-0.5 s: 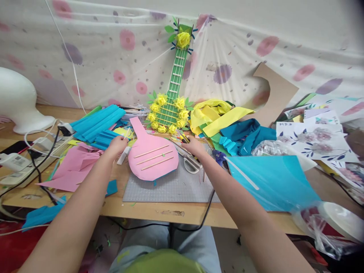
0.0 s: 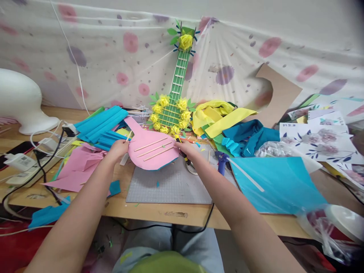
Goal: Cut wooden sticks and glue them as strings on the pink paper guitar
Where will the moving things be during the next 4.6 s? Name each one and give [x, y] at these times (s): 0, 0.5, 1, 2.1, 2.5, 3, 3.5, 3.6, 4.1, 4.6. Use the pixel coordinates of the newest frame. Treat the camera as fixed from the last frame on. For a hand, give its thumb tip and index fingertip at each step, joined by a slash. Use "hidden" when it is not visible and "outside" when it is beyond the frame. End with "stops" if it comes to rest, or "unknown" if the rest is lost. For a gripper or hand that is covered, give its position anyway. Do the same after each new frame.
pink paper guitar: [151, 148] [152, 142] stops
yellow and black utility knife: [179, 141] [179, 138] [174, 131] [191, 163] [189, 157] [192, 150] [176, 154] [176, 153] [177, 155] [171, 159]
long wooden stick: [159, 154] [159, 154] [159, 154] [177, 176] [174, 165] [170, 157] [168, 163] stops
left hand: [131, 144]/[131, 148] [132, 138]/[132, 143] [135, 135]/[137, 138] [172, 170]/[168, 165] [169, 161]/[167, 161] [167, 156]/[164, 152] [164, 152]/[165, 152] [165, 154]/[165, 154] [164, 156]/[164, 156] [162, 157]/[163, 158]
right hand: [175, 146]/[176, 147] [176, 142]/[176, 142] [170, 134]/[174, 134] [189, 156]/[192, 155] [186, 149]/[190, 147] [189, 147]/[191, 144] [176, 157]/[176, 151] [176, 158]/[176, 153] [175, 158]/[178, 155] [171, 163]/[172, 159]

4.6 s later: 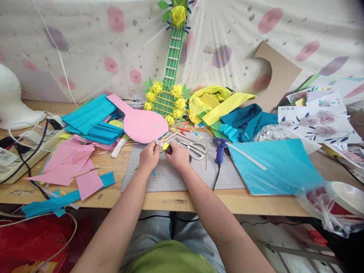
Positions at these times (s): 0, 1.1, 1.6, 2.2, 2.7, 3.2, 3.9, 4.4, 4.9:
left hand: [157, 145]/[159, 147] [162, 145]/[162, 146] [162, 145]/[162, 145] [165, 143]/[165, 143] [168, 146]/[161, 148] [169, 146]/[164, 151] [168, 144]/[164, 143] stops

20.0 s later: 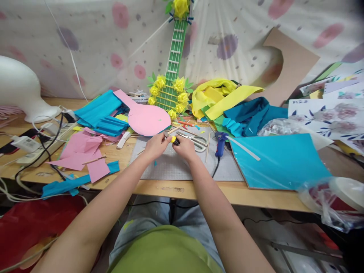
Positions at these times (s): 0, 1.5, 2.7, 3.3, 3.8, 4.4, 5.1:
left hand: [170, 137]/[167, 140] [169, 135]/[168, 138] [166, 137]/[164, 140] [167, 137]/[165, 140] [167, 137]/[166, 139] [167, 136]/[166, 139] [166, 136]/[160, 134]

